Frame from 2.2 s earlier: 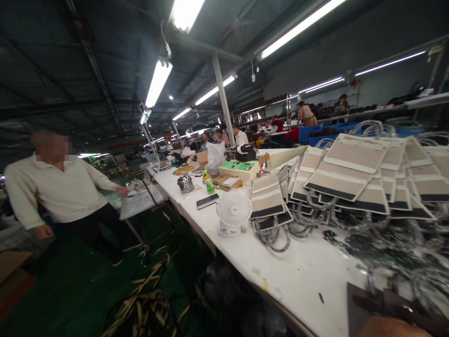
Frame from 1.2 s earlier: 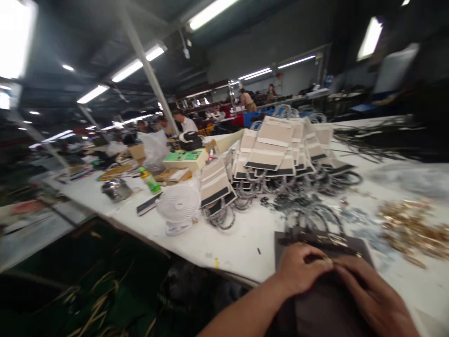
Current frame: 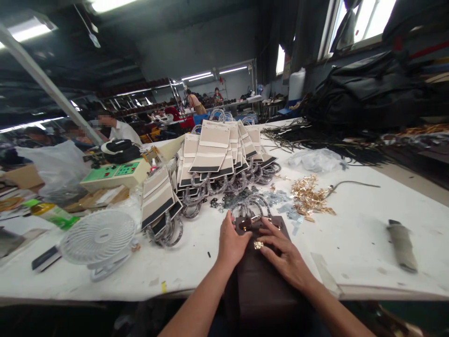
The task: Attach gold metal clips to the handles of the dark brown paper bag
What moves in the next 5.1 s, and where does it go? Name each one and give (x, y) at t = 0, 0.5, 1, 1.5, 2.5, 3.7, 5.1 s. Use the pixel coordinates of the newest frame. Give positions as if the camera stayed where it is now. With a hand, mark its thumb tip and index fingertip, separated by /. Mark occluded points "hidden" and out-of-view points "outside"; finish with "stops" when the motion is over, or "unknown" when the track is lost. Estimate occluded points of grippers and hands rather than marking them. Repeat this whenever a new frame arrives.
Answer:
dark brown bag panel with beige lining: (264, 270) (262, 268) (272, 264) (274, 264) (275, 265) (274, 265) (301, 232)
dark brown bag panel with handle: hidden hidden (227, 281) (227, 281) (227, 281) (227, 281) (242, 271)
gold metal clip: (258, 244) (266, 237) (274, 219) (268, 222) (265, 223) (263, 224) hidden
left hand: (249, 233)/(232, 210) (254, 212)/(249, 214) (246, 217)/(261, 223) (244, 217)/(261, 221) (243, 216)/(258, 217) (242, 216)/(258, 216) (235, 238)/(235, 227)
right hand: (263, 247)/(257, 243) (270, 239)/(266, 237) (277, 223)/(271, 220) (270, 223)/(270, 223) (267, 225)/(269, 226) (264, 224)/(263, 225) (307, 203)/(297, 191)

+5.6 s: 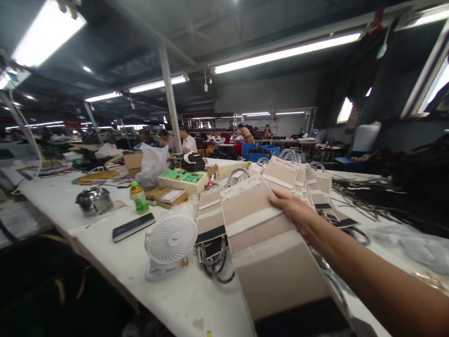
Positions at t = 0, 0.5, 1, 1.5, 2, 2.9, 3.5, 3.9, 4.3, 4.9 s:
dark brown bag panel with beige lining: (274, 262) (224, 210) stops
dark brown bag panel with handle: outside (321, 336) outside outside outside outside outside outside outside outside
gold metal clip: hidden hidden hidden hidden outside (374, 330) (323, 323) (319, 319) (320, 320) (316, 322)
right hand: (265, 193)/(262, 188) (289, 249)/(287, 239) outside outside outside outside (330, 331)/(322, 314) (326, 328)/(319, 314) (322, 326)/(315, 312) (318, 325)/(313, 320)

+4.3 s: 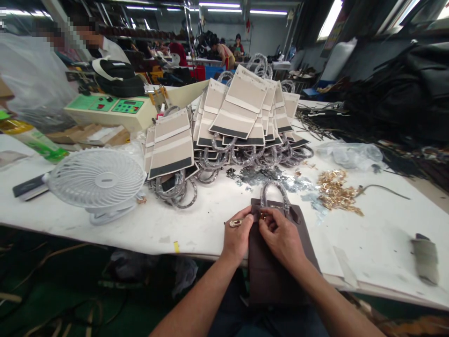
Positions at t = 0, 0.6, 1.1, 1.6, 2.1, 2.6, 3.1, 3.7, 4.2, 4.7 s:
dark brown bag panel with handle: (281, 253) (281, 254) (282, 254) (282, 255) (283, 256) (286, 261) (293, 252) (294, 251) (290, 252) (289, 253)
gold metal clip: hidden hidden hidden hidden hidden hidden hidden (330, 201) (339, 212) (309, 222)
left hand: (252, 215)/(256, 207) (252, 213)/(253, 207) (254, 210)/(253, 207) (254, 211)/(254, 209) (254, 210)/(254, 209) (255, 209)/(251, 206) (271, 211)/(264, 199) (272, 219)/(276, 208) (299, 214)/(304, 209) (299, 212)/(299, 212)
right hand: (263, 220)/(259, 213) (260, 220)/(257, 218) (265, 220)/(264, 217) (263, 220)/(261, 220) (263, 219)/(262, 216) (276, 212)/(275, 217) (351, 217)/(346, 216) (331, 203)/(325, 203) (340, 215)/(335, 214) (313, 226)/(302, 221)

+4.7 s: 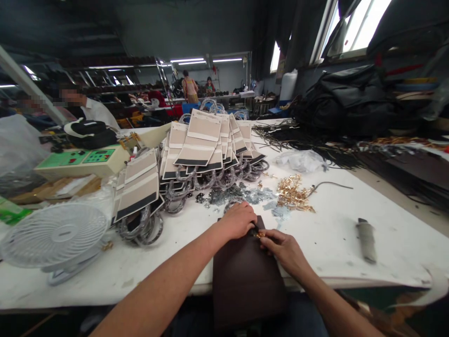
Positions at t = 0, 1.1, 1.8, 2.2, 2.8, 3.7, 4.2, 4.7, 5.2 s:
dark brown bag panel with handle: (247, 270) (249, 272) (251, 271) (251, 272) (253, 272) (254, 282) (253, 281) (253, 277) (251, 270)
gold metal clip: (261, 234) hidden (266, 225) (264, 227) (270, 227) (270, 235) (272, 233) hidden hidden
left hand: (254, 226)/(255, 226) (295, 226)/(273, 237) (261, 240)/(251, 223) (264, 236)/(250, 225) (265, 227)/(254, 223) unknown
right hand: (262, 238)/(258, 234) (258, 241)/(253, 237) (268, 226)/(269, 228) (268, 228)/(264, 226) (276, 227)/(273, 228) (274, 240)/(271, 235) (276, 240)/(272, 238) (279, 238)/(274, 232) (266, 227)/(267, 225)

